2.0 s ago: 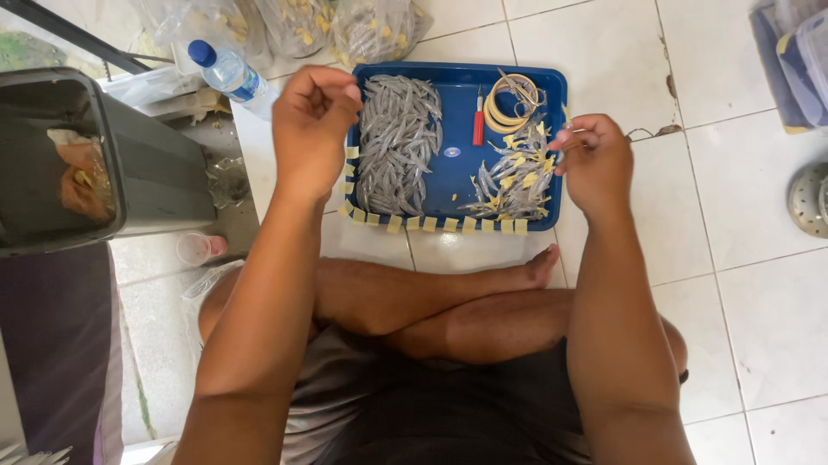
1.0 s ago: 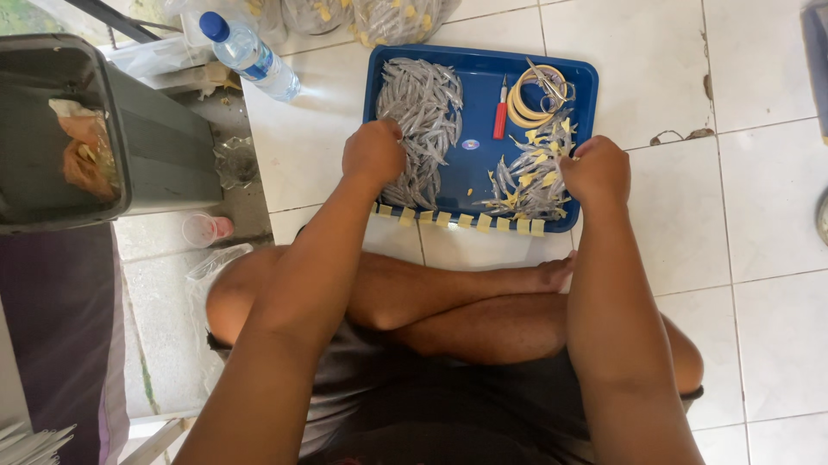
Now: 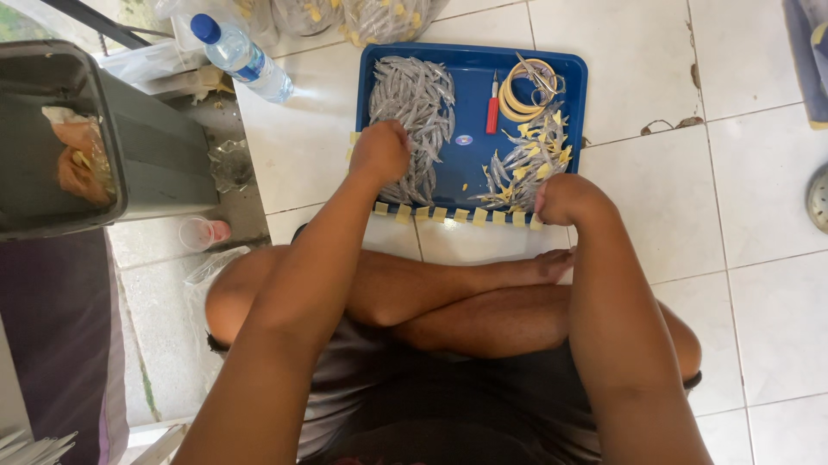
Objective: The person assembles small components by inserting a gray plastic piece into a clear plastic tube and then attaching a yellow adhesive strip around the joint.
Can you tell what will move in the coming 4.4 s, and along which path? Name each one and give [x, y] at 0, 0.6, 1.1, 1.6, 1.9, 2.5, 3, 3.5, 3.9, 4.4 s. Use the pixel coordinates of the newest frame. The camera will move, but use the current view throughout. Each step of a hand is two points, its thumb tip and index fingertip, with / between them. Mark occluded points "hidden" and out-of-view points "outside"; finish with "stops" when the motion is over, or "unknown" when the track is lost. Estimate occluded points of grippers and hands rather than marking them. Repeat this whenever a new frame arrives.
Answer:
clear gray plastic lure body: hidden [499, 182] [518, 223] [516, 224] [515, 226] [515, 227] [513, 227] [513, 228] [513, 228] [510, 236]
yellow tape strip: [537, 220] [560, 153] [560, 179] [546, 176] [541, 174] [541, 177] [540, 177] [539, 176] [538, 174] [530, 181]
left hand: [405, 145]/[405, 145] [499, 169]/[508, 146] [516, 211]/[520, 181] [516, 213]/[521, 181] [513, 211]/[521, 182] [513, 210]/[521, 181] [509, 209]/[522, 181] [510, 211]/[521, 183] [508, 211]/[520, 185] [508, 221]/[510, 192]
right hand: [542, 219]/[538, 218] [550, 155]/[583, 149] [564, 194]/[587, 177] [552, 176]/[577, 182] [544, 179]/[571, 181] [545, 181]/[574, 183] [545, 180]/[573, 184] [546, 180]/[574, 185] [544, 182]/[572, 186] [528, 190]/[560, 184]

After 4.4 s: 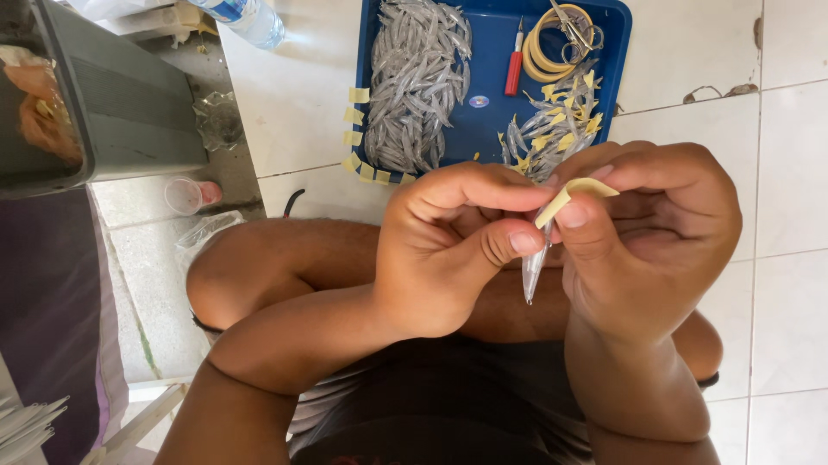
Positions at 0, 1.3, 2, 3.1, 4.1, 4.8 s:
clear gray plastic lure body: [536, 256] [542, 232] [551, 230] [533, 244] [542, 237] [538, 232]
yellow tape strip: [573, 192] [566, 205] [570, 196] [577, 210] [586, 217] [580, 210]
left hand: [535, 235]/[541, 198] [537, 225]/[529, 219] [536, 239]/[545, 235] [548, 257]/[549, 256] [533, 255]/[547, 251] [535, 256]/[541, 247]
right hand: [566, 200]/[607, 191] [588, 240]/[583, 226] [585, 217]/[589, 212] [588, 226]/[600, 222] [594, 212]/[597, 216] [594, 214]/[582, 214]

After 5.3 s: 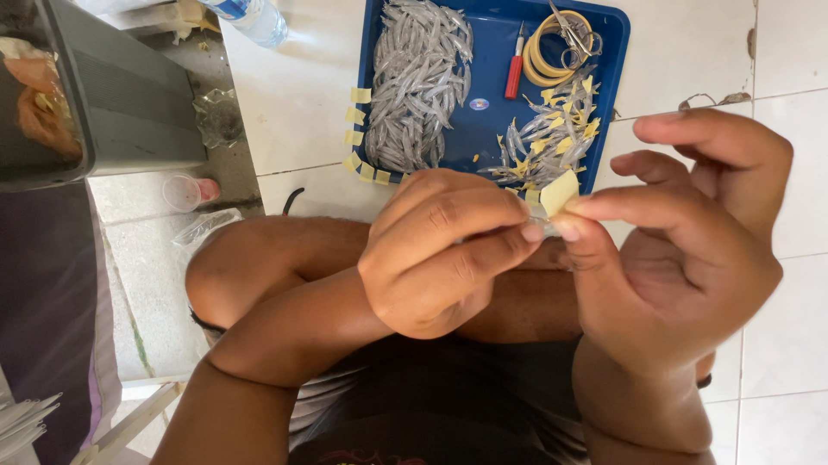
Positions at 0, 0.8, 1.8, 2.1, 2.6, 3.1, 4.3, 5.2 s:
clear gray plastic lure body: [541, 226] [521, 213] [539, 228] hidden hidden hidden hidden hidden
yellow tape strip: [559, 194] [557, 191] [565, 213] [555, 221] [549, 238] [548, 253] [551, 233] [544, 235]
left hand: [524, 242]/[534, 236] [492, 203]/[515, 219] [521, 242]/[529, 237] [507, 239]/[525, 233] [497, 233]/[519, 238] [490, 235]/[517, 245] [511, 234]/[518, 237] [503, 233]/[515, 238]
right hand: [567, 199]/[574, 199] [550, 211]/[571, 213] [564, 198]/[566, 202] [576, 217]/[566, 228] [563, 228]/[564, 252] [561, 255]/[573, 254] [569, 228]/[577, 197] [566, 227]/[549, 241]

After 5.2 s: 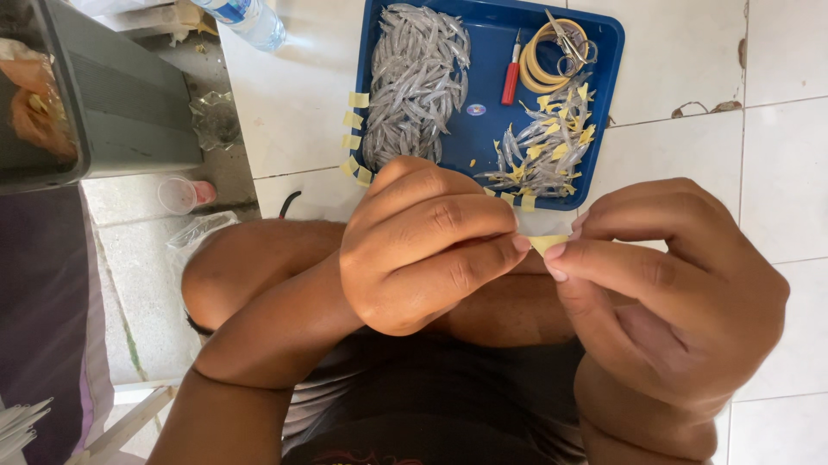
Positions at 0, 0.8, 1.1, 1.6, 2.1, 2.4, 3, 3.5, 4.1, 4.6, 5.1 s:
clear gray plastic lure body: hidden hidden hidden hidden [508, 265] [508, 273] [490, 228] [512, 219] [462, 231] [513, 193] [509, 195]
yellow tape strip: [547, 243] [542, 244] [542, 241] [534, 235] [538, 265] [539, 271] [516, 226] [543, 211] [542, 212] [541, 180] [532, 168]
left hand: [509, 242]/[520, 245] [492, 226]/[524, 232] [475, 216]/[526, 226] [481, 226]/[517, 218] [481, 268]/[503, 256] [487, 270]/[501, 260] [429, 222]/[488, 229] [490, 222]/[509, 211] [503, 222]/[501, 210] [500, 187]/[511, 182] [503, 184]/[511, 179]
right hand: [569, 235]/[552, 249] [548, 216]/[535, 260] [543, 219]/[534, 259] [540, 211]/[529, 257] [545, 245]/[527, 289] [536, 253]/[530, 303] [550, 243]/[539, 256] [516, 229]/[532, 220] [548, 219]/[554, 202] [548, 205]/[548, 177] [566, 186]/[535, 147]

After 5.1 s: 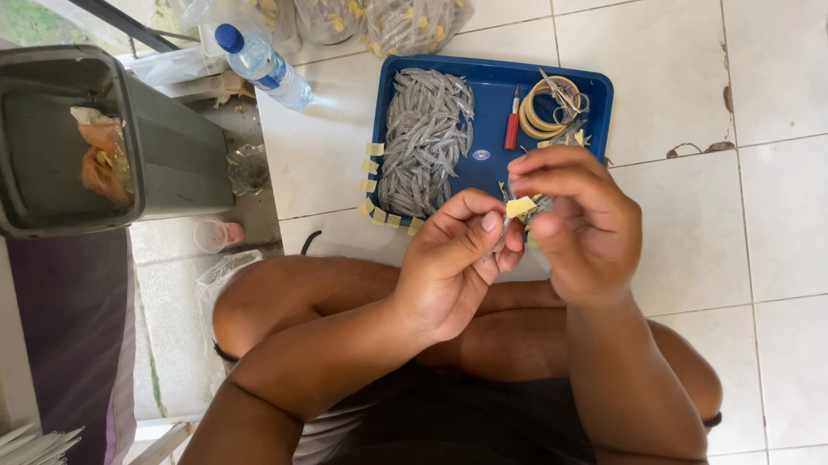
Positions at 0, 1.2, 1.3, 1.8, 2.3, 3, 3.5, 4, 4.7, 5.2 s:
clear gray plastic lure body: [502, 230] [512, 237] [507, 230] [511, 200] [482, 191] [497, 193] hidden hidden hidden hidden
yellow tape strip: [520, 207] [527, 195] [525, 190] [525, 189] [519, 179] [524, 185] hidden hidden hidden hidden
left hand: [496, 220]/[503, 216] [513, 220]/[523, 207] [509, 211]/[520, 203] [503, 204]/[509, 194] [502, 196]/[500, 180] [502, 193]/[516, 181] [417, 133]/[415, 114] [430, 145]/[423, 131] [425, 187]/[417, 188] [470, 164]/[469, 161]
right hand: [544, 221]/[520, 188] [537, 190]/[515, 202] [551, 188]/[502, 175] [519, 201]/[522, 167] [517, 192]/[530, 153] [522, 186]/[539, 152] [574, 174]/[575, 168] [599, 178]/[605, 162] [536, 244]/[532, 236] [534, 238]/[530, 238]

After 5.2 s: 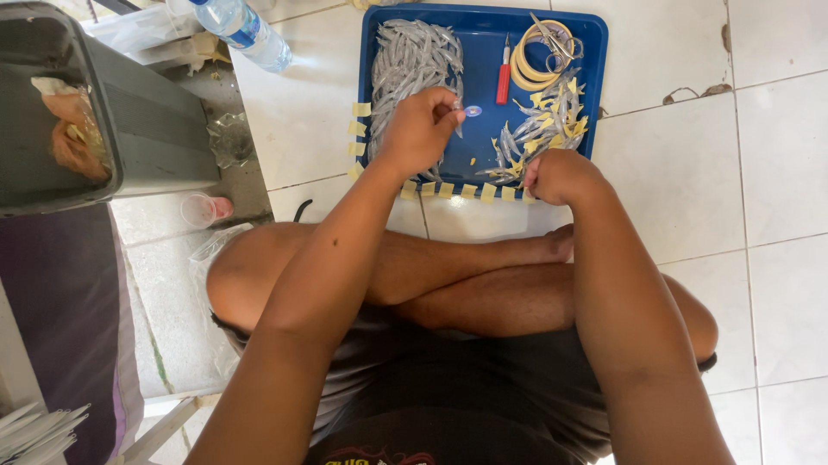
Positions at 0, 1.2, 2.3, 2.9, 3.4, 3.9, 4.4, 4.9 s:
clear gray plastic lure body: [458, 119] [547, 206] [539, 212] [538, 215] [538, 217] [539, 219] [539, 222] [535, 234]
yellow tape strip: [529, 194] [556, 156] [539, 145] [536, 148] [539, 152] [540, 153] [544, 150] [526, 158]
left hand: [460, 113]/[460, 110] [541, 200]/[550, 162] [534, 196]/[546, 158] [534, 198]/[549, 160] [535, 201]/[550, 160] [534, 203]/[552, 162] [533, 204]/[551, 163] [533, 229]/[533, 189]
right hand: [529, 191]/[525, 192] [579, 157]/[616, 167] [580, 155]/[601, 159] [576, 161]/[599, 160] [582, 165]/[602, 160] [583, 167]/[603, 159] [578, 165]/[607, 161] [561, 179]/[578, 164]

